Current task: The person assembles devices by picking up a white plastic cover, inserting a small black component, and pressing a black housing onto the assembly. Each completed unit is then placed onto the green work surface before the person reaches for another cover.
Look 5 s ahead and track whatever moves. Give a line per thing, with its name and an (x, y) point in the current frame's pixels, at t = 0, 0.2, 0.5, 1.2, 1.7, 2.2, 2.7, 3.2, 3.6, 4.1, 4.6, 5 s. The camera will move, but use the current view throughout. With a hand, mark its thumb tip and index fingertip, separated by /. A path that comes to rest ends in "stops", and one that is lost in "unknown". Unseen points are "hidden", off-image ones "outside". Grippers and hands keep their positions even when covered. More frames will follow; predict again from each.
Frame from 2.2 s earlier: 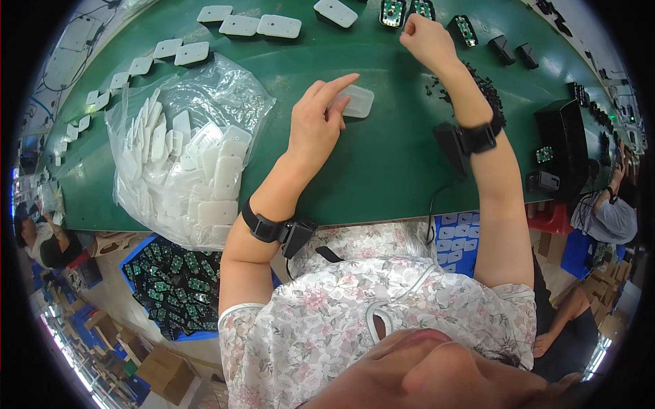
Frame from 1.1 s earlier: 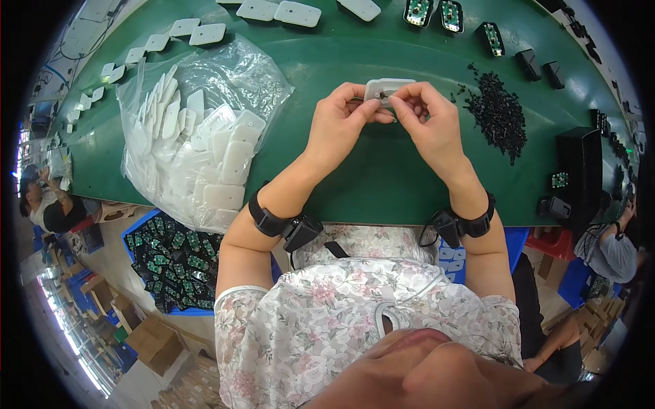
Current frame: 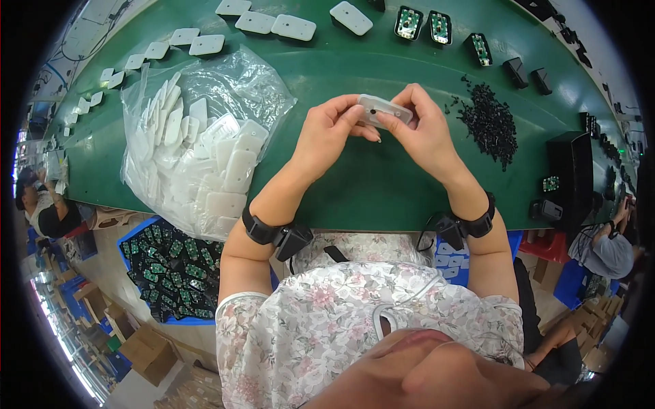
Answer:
white plastic cover: (385, 112) (371, 102) (351, 113) (353, 110) (334, 127) (345, 121) (356, 114) (347, 21) outside outside stops
black housing with circuit board: (378, 4) (378, 4) outside (413, 126) (356, 112) (351, 121) (353, 93) (369, 18) outside hidden hidden hidden
small black pin: (372, 111) (362, 102) (348, 106) hidden hidden hidden (365, 103) (365, 9) hidden hidden hidden hidden
left hand: (361, 105)/(371, 103) (347, 94)/(357, 90) (343, 87)/(347, 86) (351, 123)/(346, 91) (322, 122)/(340, 92) (324, 138)/(342, 108) (344, 118)/(336, 98) (329, 114)/(317, 85) (206, 155)/(195, 132) (221, 107)/(204, 104) (204, 114)/(201, 108) (252, 86)/(256, 76)
right hand: (379, 115)/(393, 109) (370, 108)/(382, 98) outside (411, 136)/(419, 109) (380, 119)/(359, 97) (382, 122)/(348, 110) (378, 106)/(370, 75) (372, 15)/(372, 4) outside outside (484, 74)/(484, 67) (471, 72)/(470, 66)

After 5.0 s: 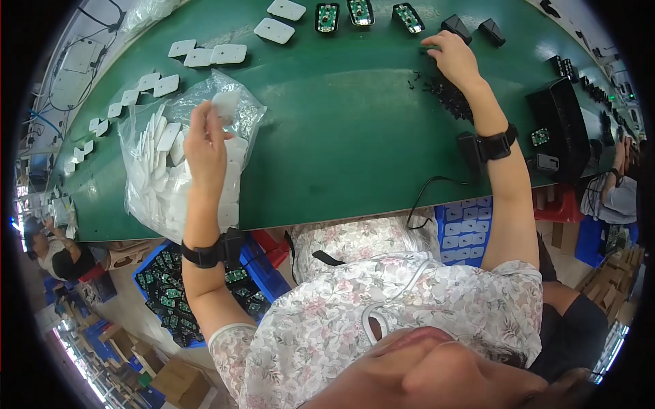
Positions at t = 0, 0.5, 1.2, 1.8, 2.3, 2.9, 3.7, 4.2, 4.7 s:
white plastic cover: (225, 105) (323, 100) (349, 98) (353, 122) (356, 102) (352, 105) (314, 114) (317, 104) (313, 122)
black housing with circuit board: (326, 17) (326, 17) (326, 17) (326, 17) (326, 17) (326, 17) (306, 18) (365, 79) (308, 113)
small black pin: hidden hidden (351, 104) (351, 114) (349, 108) (348, 110) (309, 109) hidden hidden
left hand: (216, 111)/(218, 102) (317, 103)/(321, 78) (342, 110)/(346, 99) (344, 117)/(348, 113) (344, 117)/(345, 109) (343, 113)/(341, 113) (300, 97)/(304, 91) (329, 118)/(306, 105) (295, 128)/(303, 95)
right hand: (429, 47)/(427, 42) (425, 60)/(427, 57) (356, 102)/(352, 96) (364, 114)/(359, 106) (361, 112)/(367, 110) (358, 109)/(369, 97) (293, 15)/outside (379, 79)/(380, 56) (341, 111)/(323, 87)

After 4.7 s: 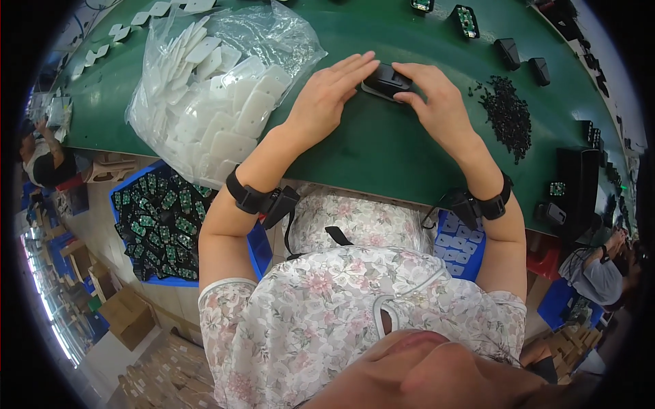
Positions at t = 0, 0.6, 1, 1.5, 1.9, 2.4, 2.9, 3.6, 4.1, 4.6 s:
white plastic cover: (372, 92) (380, 100) (382, 93) (385, 84) (387, 78) (389, 63) outside outside outside outside
black housing with circuit board: (388, 81) (392, 87) (389, 90) (387, 89) (382, 64) (394, 66) (391, 33) (387, 5) (340, 0) (340, 0)
small black pin: hidden hidden hidden hidden hidden (389, 79) outside hidden hidden hidden
left hand: (350, 90)/(376, 61) (350, 100)/(384, 80) (341, 109)/(380, 87) (365, 105)/(376, 79) (376, 76)/(370, 64) (373, 65)/(377, 62) (320, 51)/(310, 34) (229, 38)/(217, 39) (229, 26)/(227, 14) (386, 59)/(389, 52)
right hand: (403, 93)/(398, 64) (410, 103)/(403, 74) (407, 107)/(394, 79) (401, 99)/(389, 73) (394, 64)/(387, 46) (390, 59)/(399, 32) outside outside (505, 76)/(505, 71) (490, 73)/(497, 74)

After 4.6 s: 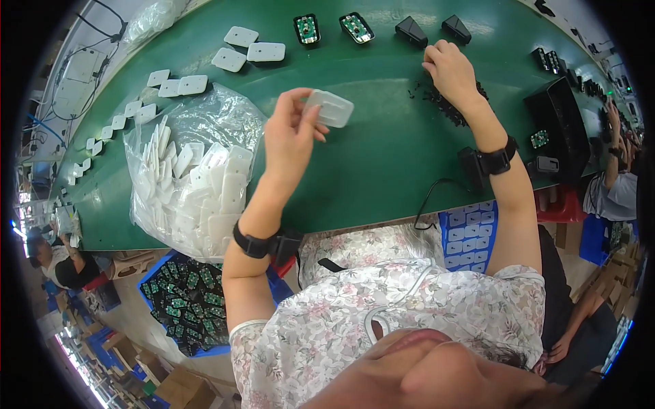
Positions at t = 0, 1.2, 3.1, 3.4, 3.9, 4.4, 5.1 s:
white plastic cover: (329, 108) (356, 119) (332, 126) (324, 121) (316, 127) hidden hidden
black housing with circuit board: (306, 30) (306, 30) (298, 26) (367, 102) (322, 128) (312, 134) (321, 134)
small black pin: hidden (348, 119) (323, 121) hidden hidden hidden hidden
left hand: (316, 104)/(316, 96) (343, 125)/(340, 109) (319, 108)/(310, 103) (330, 131)/(306, 115) (295, 144)/(289, 109) (288, 160)/(304, 127) (318, 162)/(313, 130)
right hand: (426, 61)/(432, 58) (359, 123)/(365, 122) (288, 18)/(299, 2) (382, 104)/(373, 76) (354, 124)/(332, 108) (342, 125)/(311, 121) (344, 125)/(315, 120)

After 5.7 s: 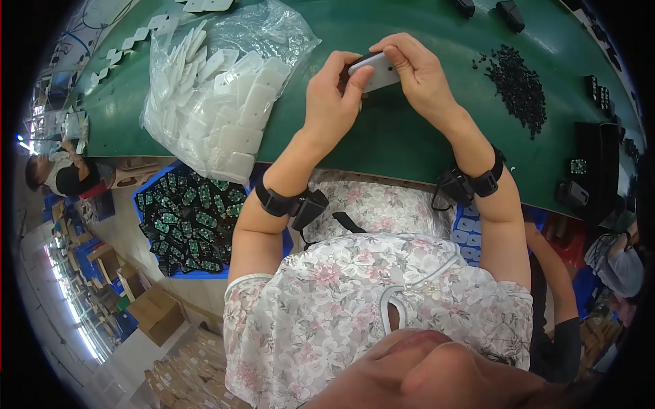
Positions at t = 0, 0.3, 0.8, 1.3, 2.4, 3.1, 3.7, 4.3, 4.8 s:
white plastic cover: (375, 73) (376, 64) (363, 43) outside outside stops
white plastic cover: hidden hidden hidden hidden hidden (387, 50) (421, 59) (421, 70) (421, 71)
black housing with circuit board: (366, 59) (374, 48) (361, 37) outside outside stops
small black pin: (390, 69) (369, 78) (373, 35) hidden hidden hidden hidden hidden hidden
left hand: (370, 69)/(363, 63) (363, 61)/(361, 60) (350, 50)/(352, 44) (236, 70)/(222, 54) (199, 73)/(195, 78) (375, 52)/(371, 45) (414, 59)/(422, 50) (411, 69)/(424, 63) (412, 70)/(419, 67)
right hand: (385, 50)/(375, 48) (387, 56)/(379, 42) (379, 44)/(380, 22) outside (515, 44)/(523, 36) (518, 62)/(520, 57) (489, 58)/(488, 59) (433, 69)/(432, 46) (431, 73)/(433, 70)

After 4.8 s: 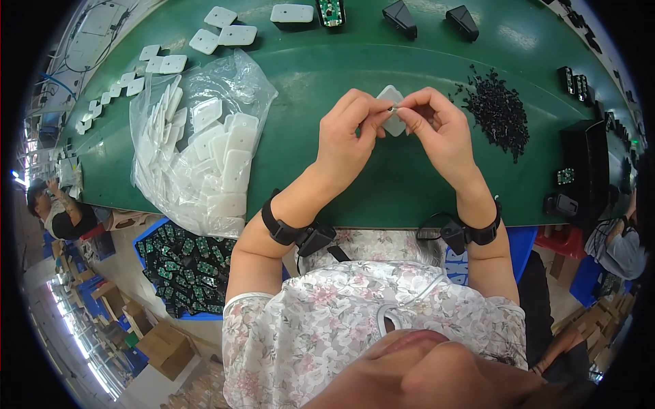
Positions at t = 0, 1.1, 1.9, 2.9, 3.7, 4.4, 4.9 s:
white plastic cover: (391, 110) (388, 94) (385, 99) (363, 100) (357, 126) hidden hidden
black housing with circuit board: (331, 11) (331, 11) (331, 11) (333, 14) (377, 83) (351, 128) (347, 131)
small black pin: (393, 108) (387, 99) (376, 95) hidden hidden hidden hidden
left hand: (383, 111)/(388, 106) (378, 102)/(381, 104) (359, 90)/(364, 84) (378, 120)/(356, 78) (342, 133)/(354, 111) (319, 140)/(345, 115) (339, 151)/(348, 122)
right hand: (401, 110)/(403, 107) (398, 101)/(409, 93) (383, 107)/(398, 100) outside (372, 93)/(375, 75) (369, 133)/(361, 113) (374, 135)/(358, 121)

